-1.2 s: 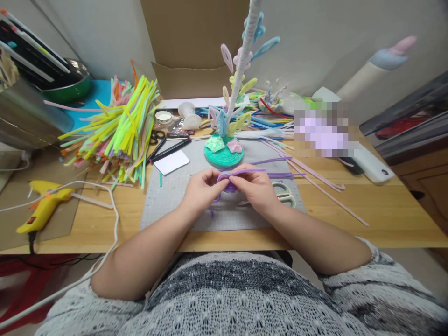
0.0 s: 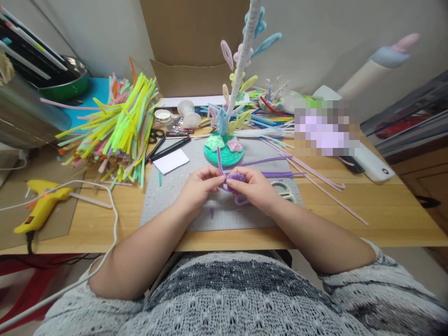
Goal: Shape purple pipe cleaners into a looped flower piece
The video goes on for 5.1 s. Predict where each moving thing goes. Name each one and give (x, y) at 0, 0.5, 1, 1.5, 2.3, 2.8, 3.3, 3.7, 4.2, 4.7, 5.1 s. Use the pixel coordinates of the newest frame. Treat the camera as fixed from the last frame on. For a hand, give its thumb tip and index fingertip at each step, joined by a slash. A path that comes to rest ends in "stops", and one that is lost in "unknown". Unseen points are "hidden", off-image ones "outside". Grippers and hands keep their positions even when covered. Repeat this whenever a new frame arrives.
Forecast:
purple looped pipe cleaner flower piece: (234, 181) (235, 179) (238, 185) (236, 188) (234, 189) (228, 176) (224, 171) (223, 173) (228, 172) (220, 175) (221, 181)
left hand: (227, 178)/(223, 179) (224, 175)/(225, 178) (231, 181)/(227, 182) (231, 180)/(227, 182) (232, 181)/(228, 184) (222, 170)/(217, 178) (227, 173)/(224, 177) (228, 176)/(225, 180) (233, 181)/(228, 176) (228, 178)/(228, 178) (225, 172)/(226, 177)
right hand: (225, 181)/(229, 185) (227, 181)/(229, 184) (226, 183)/(230, 186) (227, 182)/(234, 187) (232, 178)/(235, 186) (224, 186)/(224, 184) (229, 177)/(232, 178) (229, 180)/(230, 181) (227, 177)/(232, 181) (231, 182)/(222, 177) (228, 186)/(227, 186)

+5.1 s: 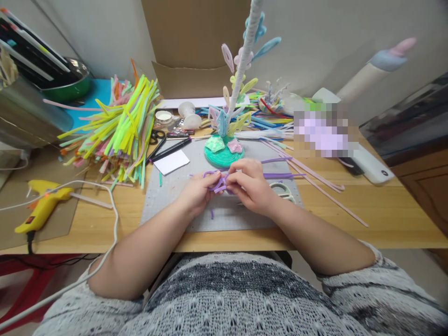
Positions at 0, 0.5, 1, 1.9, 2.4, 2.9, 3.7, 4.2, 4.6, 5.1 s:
purple looped pipe cleaner flower piece: (221, 182) (224, 179) (225, 178) (224, 175) (226, 175) (226, 174) (227, 176) (230, 177) stops
left hand: (226, 173)/(227, 177) (224, 170)/(226, 174) (228, 175)/(230, 176) (227, 178)/(224, 175) (227, 177)/(223, 175) (227, 177)/(222, 174) (227, 176)/(222, 174) (231, 180)/(226, 177) stops
right hand: (228, 186)/(228, 186) (235, 183)/(241, 187) (235, 181)/(238, 187) (233, 180)/(234, 179) (233, 176)/(232, 174) (232, 176)/(229, 173) (234, 172)/(231, 174) (246, 162)/(236, 173) (236, 171)/(234, 173) (241, 167)/(240, 171)

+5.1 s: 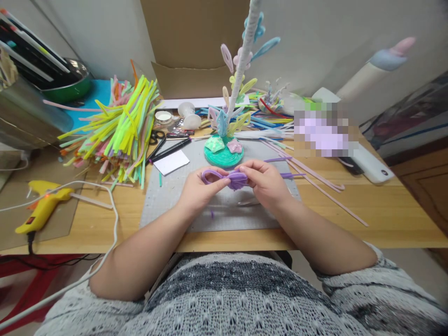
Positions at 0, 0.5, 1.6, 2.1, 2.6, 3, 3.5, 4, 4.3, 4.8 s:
left hand: (231, 180)/(226, 175) (232, 185)/(228, 181) (232, 185)/(232, 182) (229, 187)/(229, 188) (229, 186)/(229, 188) (232, 185)/(229, 186) (232, 184)/(227, 188) (233, 183)/(225, 188) (232, 182)/(226, 187) (227, 174)/(223, 173)
right hand: (240, 168)/(239, 171) (241, 176)/(236, 176) (236, 172)/(236, 177) (246, 183)/(242, 185) (245, 180)/(241, 183) (238, 173)/(238, 178) (235, 173)/(234, 176) (235, 175)/(237, 176) (234, 176)/(235, 177) (232, 177)/(235, 180)

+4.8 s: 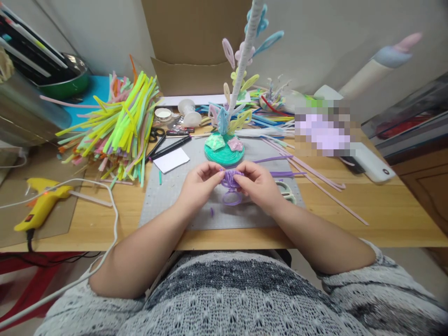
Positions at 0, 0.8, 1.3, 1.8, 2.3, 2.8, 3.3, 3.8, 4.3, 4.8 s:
purple looped pipe cleaner flower piece: (231, 183) (232, 189) (234, 191) (232, 178) (230, 174) (233, 182) stops
left hand: (228, 173)/(223, 172) (229, 180)/(226, 181) (233, 180)/(227, 181) (228, 173)/(221, 177) (227, 172)/(222, 177) (228, 176)/(222, 179) (226, 173)/(221, 178) (226, 172)/(221, 176) (226, 174)/(220, 178) (225, 173)/(218, 178)
right hand: (232, 176)/(235, 179) (230, 179)/(233, 183) (229, 180)/(232, 183) (224, 185)/(226, 187) (228, 179)/(225, 178) (227, 186)/(223, 184) (227, 184)/(224, 183) (226, 184)/(224, 186) (226, 184)/(223, 184) (227, 180)/(222, 182)

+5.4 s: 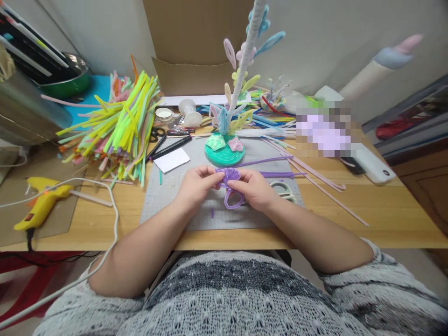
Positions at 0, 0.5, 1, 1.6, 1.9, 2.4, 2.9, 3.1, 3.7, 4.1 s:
purple looped pipe cleaner flower piece: (232, 183) (233, 181) (236, 186) (231, 170) (238, 184) (231, 181) (227, 181) (229, 174) (229, 171) (222, 166)
white-handled scissors: (278, 192) (278, 192) (278, 192) (278, 192) (278, 192) (278, 192) (278, 192) (278, 192) (278, 192) (267, 199)
left hand: (227, 174)/(220, 179) (226, 171)/(222, 174) (232, 181)/(232, 170) (224, 168)/(217, 167) (228, 175)/(228, 172) (227, 173)/(222, 173) (223, 180)/(225, 179) (229, 180)/(229, 177) (226, 174)/(221, 172) (219, 168)/(216, 168)
right hand: (226, 183)/(223, 181) (226, 181)/(225, 181) (233, 179)/(233, 187) (248, 154)/(233, 170) (232, 174)/(225, 177) (229, 178)/(226, 175) (229, 177)/(228, 173) (231, 174)/(235, 172) (270, 154)/(267, 156) (283, 200)/(274, 198)

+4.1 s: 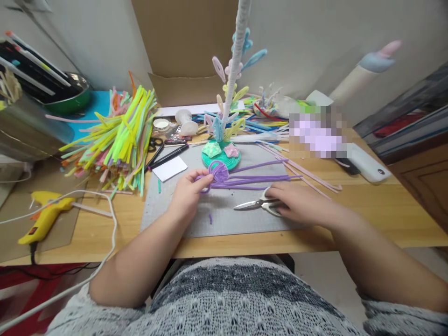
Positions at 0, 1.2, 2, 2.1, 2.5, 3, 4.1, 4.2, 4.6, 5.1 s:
purple looped pipe cleaner flower piece: (218, 174) (222, 177) (224, 179) (224, 179) (224, 180) (226, 183) (215, 172) (217, 173) (224, 178) (237, 194)
white-handled scissors: (262, 203) (251, 213) (253, 205) (253, 204) (248, 204) (248, 205) (263, 208) (259, 211) (245, 207) (251, 210)
left hand: (214, 176)/(211, 175) (219, 180)/(215, 180) (221, 182)/(217, 183) (221, 182)/(217, 184) (222, 183)/(218, 184) (223, 185)/(220, 186) (213, 174)/(210, 175) (216, 177)/(212, 176) (223, 182)/(219, 181) (223, 186)/(222, 184)
right hand: (280, 204)/(270, 202) (248, 225)/(248, 216) (250, 214)/(257, 208) (251, 212)/(258, 207) (244, 214)/(251, 205) (242, 215)/(254, 213) (273, 206)/(268, 205) (270, 208)/(264, 209) (247, 195)/(247, 198) (239, 185)/(237, 189)

